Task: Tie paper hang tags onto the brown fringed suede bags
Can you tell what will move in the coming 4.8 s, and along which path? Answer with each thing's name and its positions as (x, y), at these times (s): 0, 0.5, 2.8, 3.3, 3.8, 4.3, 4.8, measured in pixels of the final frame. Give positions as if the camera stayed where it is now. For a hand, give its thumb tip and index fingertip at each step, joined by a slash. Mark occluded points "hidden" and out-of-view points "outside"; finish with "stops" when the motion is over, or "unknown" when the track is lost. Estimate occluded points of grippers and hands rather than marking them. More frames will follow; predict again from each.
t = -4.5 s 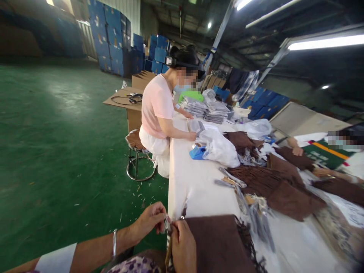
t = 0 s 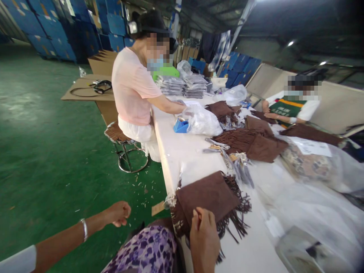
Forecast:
brown fringed suede bag: (206, 199) (205, 200) (208, 156) stops
left hand: (136, 207)/(135, 210) (194, 197)/(193, 186) unknown
right hand: (197, 213)/(198, 210) (212, 207)/(211, 207) outside unknown

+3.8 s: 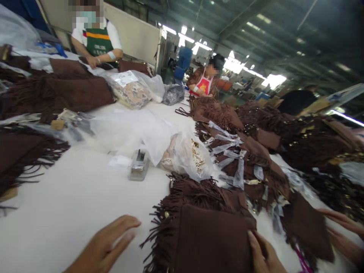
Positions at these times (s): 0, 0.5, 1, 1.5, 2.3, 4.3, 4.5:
brown fringed suede bag: (215, 239) (211, 234) (128, 230) (110, 221) (85, 192) (76, 190) (76, 190)
right hand: (253, 234)/(254, 231) (242, 248)/(252, 240) (140, 229)/(149, 213) (108, 262)/(116, 246) (13, 272)/(34, 257) unknown

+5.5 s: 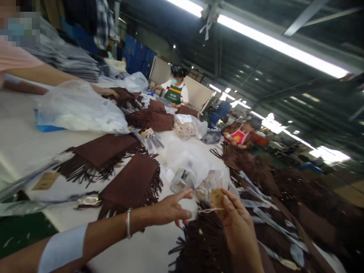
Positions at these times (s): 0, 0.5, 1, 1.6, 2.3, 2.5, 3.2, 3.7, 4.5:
paper hang tag with string: (217, 199) (159, 223) (99, 251) (108, 238) (96, 228) (93, 225) (91, 219) (88, 219) (86, 223)
left hand: (190, 217)/(192, 193) (130, 238)/(130, 245) (88, 252)/(81, 264) (91, 201)/(91, 199) (71, 211)/(78, 204) (71, 213)/(74, 210) (70, 214)/(72, 211) (70, 207)/(69, 211) (65, 196)/(71, 191)
right hand: (227, 199)/(224, 191) (165, 218)/(168, 212) (95, 251)/(99, 245) (105, 212)/(106, 217) (90, 199)/(88, 203) (90, 199)/(86, 202) (100, 200)/(87, 203) (85, 197)/(81, 202) (82, 198)/(77, 202)

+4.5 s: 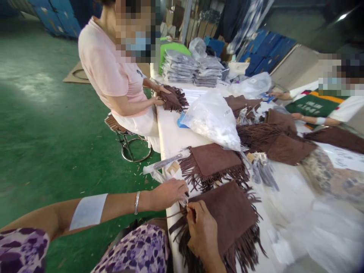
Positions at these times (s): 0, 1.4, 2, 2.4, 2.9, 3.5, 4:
paper hang tag with string: (192, 244) (199, 242) (198, 243) (196, 245) (178, 253) (176, 252) (174, 247)
left hand: (184, 198)/(187, 194) (189, 205)/(191, 206) (187, 207)/(188, 207) (181, 206)/(183, 207) (165, 223)/(168, 224) (178, 221)/(177, 215) (181, 218)/(179, 216)
right hand: (193, 210)/(188, 209) (193, 205)/(194, 209) (192, 208)/(192, 208) (195, 213)/(193, 207) (182, 220)/(176, 221) (181, 220)/(177, 226) (181, 220)/(178, 223)

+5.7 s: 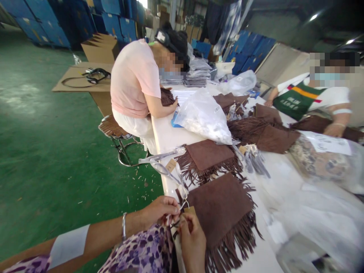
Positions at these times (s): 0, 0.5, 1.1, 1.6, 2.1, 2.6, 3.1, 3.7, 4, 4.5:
brown fringed suede bag: (221, 206) (221, 206) (221, 206) (221, 206) (218, 207) (218, 232) (225, 199) (213, 160) (217, 158) (215, 155)
paper hang tag with string: (189, 215) (190, 212) (182, 208) (172, 193) (186, 160) stops
left hand: (179, 211)/(178, 214) (179, 215)/(189, 204) (182, 222)/(191, 208) (169, 188)/(174, 197) (169, 176)/(171, 173) (206, 220)/(199, 220) (210, 179)/(212, 183) (190, 151)/(192, 153) (192, 149)/(194, 153) (200, 151)/(198, 151)
right hand: (185, 216)/(184, 218) (195, 216)/(196, 216) (180, 216)/(179, 222) (194, 214)/(192, 216) (216, 225)/(235, 227) unknown

